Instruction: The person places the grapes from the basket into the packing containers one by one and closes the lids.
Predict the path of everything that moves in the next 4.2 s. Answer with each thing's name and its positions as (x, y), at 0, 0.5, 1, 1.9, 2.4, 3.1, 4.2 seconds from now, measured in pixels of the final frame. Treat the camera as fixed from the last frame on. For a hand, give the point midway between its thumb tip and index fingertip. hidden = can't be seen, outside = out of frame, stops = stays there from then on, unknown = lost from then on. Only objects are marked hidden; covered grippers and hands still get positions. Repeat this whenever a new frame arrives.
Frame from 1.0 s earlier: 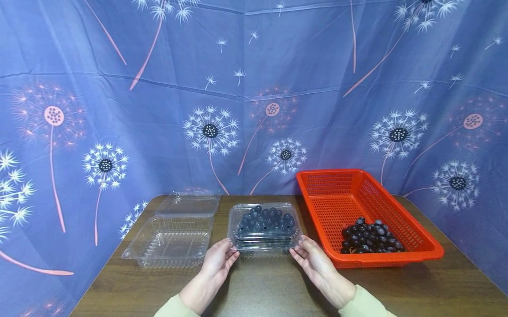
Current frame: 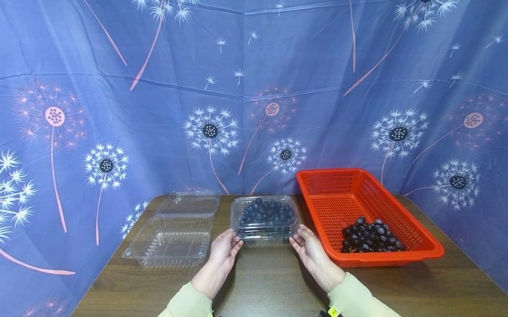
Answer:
clear plastic container filled with grapes: (265, 219) (265, 215) (265, 211) (265, 205) (265, 203) stops
left hand: (238, 233) (239, 229) (239, 223) (240, 214) (242, 211) (243, 208) (248, 221)
right hand: (305, 230) (304, 225) (302, 221) (302, 215) (301, 212) (301, 210) (292, 220)

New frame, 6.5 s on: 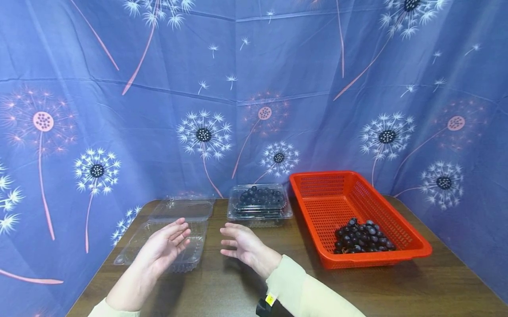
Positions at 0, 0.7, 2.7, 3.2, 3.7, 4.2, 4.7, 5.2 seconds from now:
left hand: (187, 224) (151, 225) unknown
right hand: (226, 230) (213, 236) (203, 246) (203, 247) (206, 246) (208, 244) (209, 240) (211, 237)

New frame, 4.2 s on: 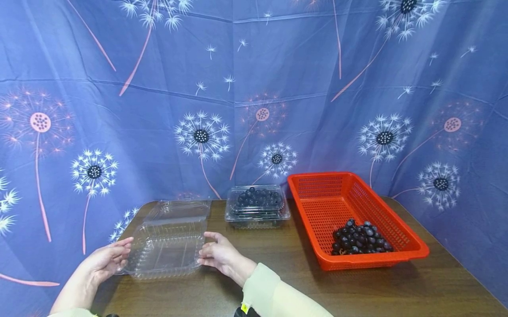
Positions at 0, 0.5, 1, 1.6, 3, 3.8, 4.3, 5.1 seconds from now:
empty clear plastic clamshell container: (168, 240) (168, 237) (169, 235) (174, 232) (196, 224) (220, 222) (235, 225) (249, 232)
left hand: (132, 246) (132, 245) (132, 243) (135, 239) (156, 233) (181, 229) (198, 231) (213, 239)
right hand: (205, 245) (207, 242) (209, 238) (215, 234) (242, 228) (266, 227) (282, 232) (295, 244)

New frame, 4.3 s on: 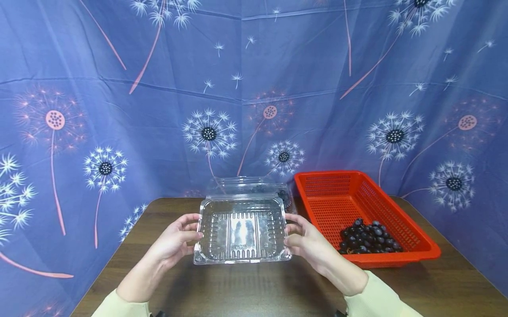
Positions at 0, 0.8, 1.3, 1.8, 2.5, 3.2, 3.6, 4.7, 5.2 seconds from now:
empty clear plastic clamshell container: (242, 223) (256, 230) (257, 234) (258, 237) (262, 239) (264, 240) stops
left hand: (205, 228) (220, 236) (222, 242) (224, 247) (230, 251) (233, 252) stops
right hand: (289, 230) (302, 242) (301, 249) (302, 256) (305, 259) (307, 260) (308, 260) (315, 282) (324, 284)

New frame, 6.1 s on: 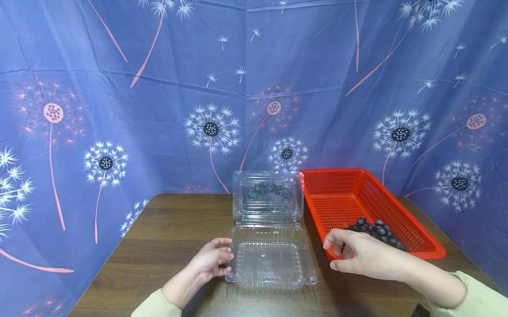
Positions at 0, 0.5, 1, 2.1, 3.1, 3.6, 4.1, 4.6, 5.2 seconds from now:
bunch of dark grapes: (380, 232) (380, 232) (380, 232) (380, 232) (380, 232) (366, 229) (366, 230) stops
right hand: (335, 261) (344, 244) (353, 235) (373, 225) (376, 235) (375, 239) (374, 240) (377, 241) (379, 239)

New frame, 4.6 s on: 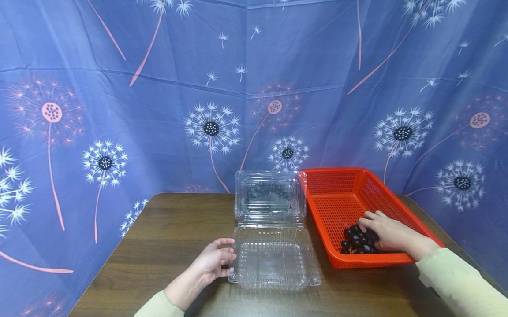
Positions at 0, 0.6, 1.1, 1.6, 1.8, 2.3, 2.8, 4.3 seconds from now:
bunch of dark grapes: (371, 235) (371, 236) (371, 236) (374, 231) (375, 229) (377, 225) (379, 222) (370, 209)
right hand: (379, 241) (381, 240) (382, 239) (383, 232) (383, 229) (382, 221) (381, 215) (368, 193)

